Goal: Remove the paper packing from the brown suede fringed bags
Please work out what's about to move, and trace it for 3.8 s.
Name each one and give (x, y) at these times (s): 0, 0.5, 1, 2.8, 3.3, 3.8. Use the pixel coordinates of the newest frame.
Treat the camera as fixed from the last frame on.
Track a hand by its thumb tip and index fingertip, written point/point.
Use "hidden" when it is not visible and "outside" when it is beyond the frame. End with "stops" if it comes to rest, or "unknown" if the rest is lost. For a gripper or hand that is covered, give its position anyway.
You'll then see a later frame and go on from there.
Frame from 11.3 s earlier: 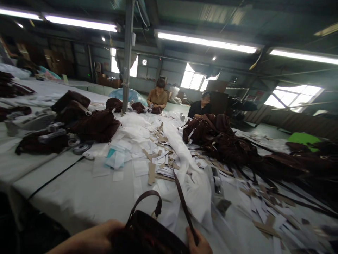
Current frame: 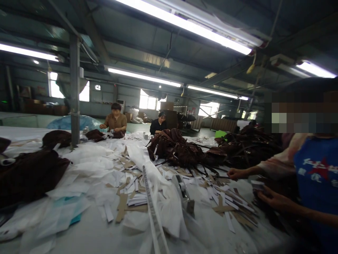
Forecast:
long translucent strap sleeve: hidden hidden (154, 202) (150, 205) (149, 198) (149, 192)

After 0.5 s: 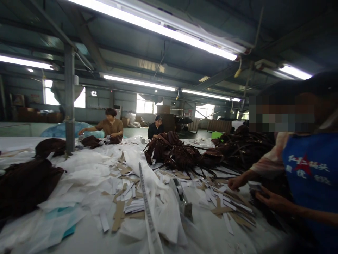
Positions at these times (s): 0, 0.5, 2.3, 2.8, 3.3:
long translucent strap sleeve: hidden (149, 206) (145, 210) (144, 202) (144, 196)
right hand: (267, 190)/(254, 201) (180, 248)/(176, 252) unknown

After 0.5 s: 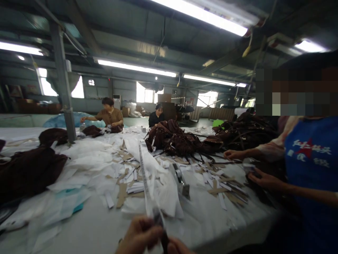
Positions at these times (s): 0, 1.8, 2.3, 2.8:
brown suede bag with strap: (163, 247) outside outside outside
long translucent strap sleeve: (147, 186) (144, 189) (144, 183) (144, 178)
left hand: (162, 218)/(155, 228) (162, 242)/(157, 252) (163, 232)/(155, 241) (157, 221)/(150, 228)

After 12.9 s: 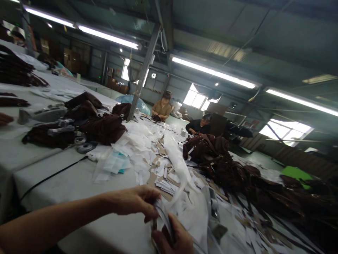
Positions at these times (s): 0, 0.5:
long translucent strap sleeve: (163, 215) (161, 225)

